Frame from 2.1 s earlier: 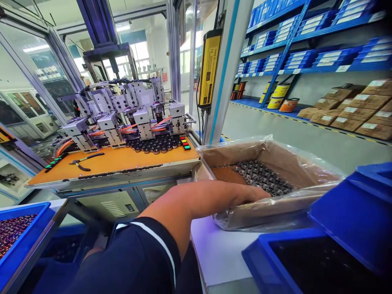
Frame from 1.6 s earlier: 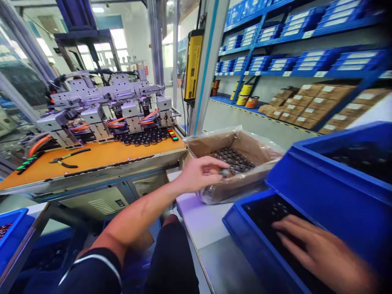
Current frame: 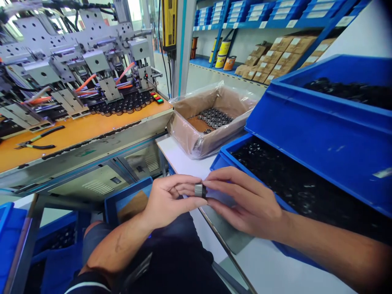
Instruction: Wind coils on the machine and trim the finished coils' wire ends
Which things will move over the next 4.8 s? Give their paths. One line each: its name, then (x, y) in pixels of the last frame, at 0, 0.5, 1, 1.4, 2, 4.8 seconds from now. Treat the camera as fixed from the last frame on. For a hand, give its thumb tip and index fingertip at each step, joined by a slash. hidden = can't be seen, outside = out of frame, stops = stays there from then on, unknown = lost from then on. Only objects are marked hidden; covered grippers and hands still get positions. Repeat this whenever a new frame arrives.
silver metal stator core: (198, 190) (199, 191) (199, 192) (199, 192) (200, 193) (189, 178)
black plastic end cap: (205, 191) (205, 192) (205, 192) (205, 193) (206, 194) (184, 178)
left hand: (209, 210)/(201, 182) (209, 210)/(202, 182) (209, 211)/(202, 182) (210, 214)/(202, 184) (209, 211)/(203, 183) (200, 193)/(195, 173)
right hand: (211, 197)/(203, 187) (209, 196)/(202, 186) (209, 196)/(203, 188) (210, 197)/(204, 190) (211, 199)/(205, 189) (237, 165)/(235, 163)

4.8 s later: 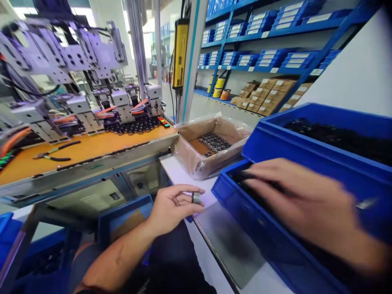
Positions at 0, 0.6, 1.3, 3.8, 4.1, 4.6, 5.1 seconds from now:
silver metal stator core: (197, 198) (206, 208) (210, 211) hidden hidden hidden hidden
black plastic end cap: (192, 198) (201, 208) (208, 213) hidden hidden hidden hidden
black plastic end cap: (244, 176) (212, 209) (213, 208) hidden hidden hidden hidden
left hand: (208, 213)/(202, 194) (216, 225)/(210, 201) (225, 228)/(212, 200) unknown
right hand: (239, 190)/(237, 188) (216, 213)/(214, 206) (219, 217)/(213, 207) unknown

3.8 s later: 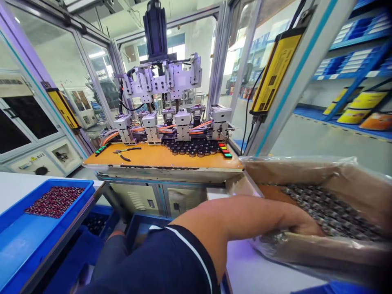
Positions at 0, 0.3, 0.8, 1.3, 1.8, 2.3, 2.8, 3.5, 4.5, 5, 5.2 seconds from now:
silver metal stator core: hidden hidden hidden (271, 231) (211, 286) outside outside outside outside outside outside
black plastic end cap: hidden hidden hidden hidden outside outside outside outside outside outside (214, 291)

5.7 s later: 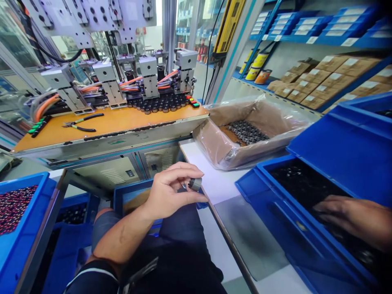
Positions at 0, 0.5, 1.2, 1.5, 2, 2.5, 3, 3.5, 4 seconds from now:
silver metal stator core: (196, 184) (204, 185) (237, 203) (238, 210) (239, 208) (239, 209) (236, 208) (234, 210) (236, 207)
black plastic end cap: (192, 182) (199, 184) (230, 202) (231, 208) (232, 206) (232, 207) (229, 206) (228, 207) (237, 211)
black plastic end cap: hidden (302, 172) (247, 206) (247, 213) (249, 212) (247, 212) (244, 211) (241, 214) (235, 202)
left hand: (208, 204)/(204, 177) (215, 206)/(209, 175) (250, 228)/(245, 196) (252, 234)/(247, 202) (253, 235)/(247, 200) (251, 235)/(249, 201) (249, 234)/(244, 200) (248, 234)/(239, 201) (231, 220)/(250, 193)
right hand: (311, 217)/(309, 210) (297, 178)/(296, 171) (248, 213)/(249, 213) (254, 212)/(252, 211) (251, 216)/(251, 207) (247, 215)/(250, 208) (247, 216)/(248, 209) (249, 219)/(242, 213) (250, 214)/(244, 188)

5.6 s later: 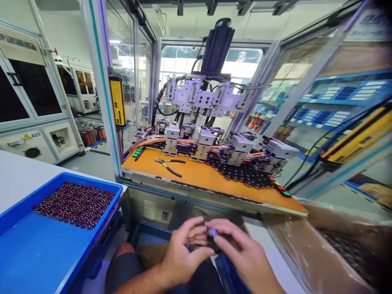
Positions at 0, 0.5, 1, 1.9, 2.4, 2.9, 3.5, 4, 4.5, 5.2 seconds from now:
black-handled cutting pliers: (168, 165) (168, 165) (168, 165) (177, 137) (196, 123) (181, 103) (180, 113) (179, 114) (190, 114) (207, 115)
silver metal stator core: (212, 233) (212, 172) hidden hidden hidden hidden hidden hidden hidden hidden
black plastic end cap: (211, 236) (211, 174) hidden hidden hidden hidden hidden hidden hidden hidden
black plastic end cap: (213, 229) (212, 170) hidden hidden hidden hidden hidden hidden hidden hidden
left hand: (214, 251)/(207, 223) (177, 229)/(176, 225) (182, 204)/(180, 207) (181, 120)/(185, 132) (177, 139)/(174, 142) (163, 163)/(162, 162) stops
right hand: (218, 232)/(213, 231) (213, 177)/(210, 173) (184, 177)/(187, 158) (190, 126)/(176, 140) (201, 111)/(187, 122) (174, 93)/(175, 101) (170, 108)/(173, 112) (169, 109)/(171, 113) unknown

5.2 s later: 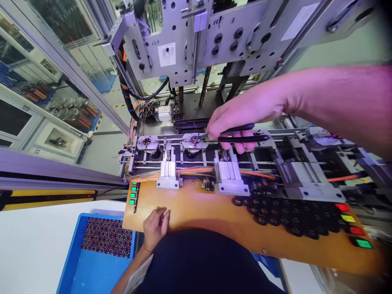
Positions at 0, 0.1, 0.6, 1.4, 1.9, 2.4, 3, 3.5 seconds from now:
black-handled cutting pliers: (225, 136) (224, 137) (225, 142) (328, 124) (318, 127) outside outside hidden
right hand: (212, 135)/(220, 146) (211, 135)/(221, 146) (212, 140)/(218, 151) (296, 130)/(313, 140) (289, 129)/(303, 140) outside outside unknown

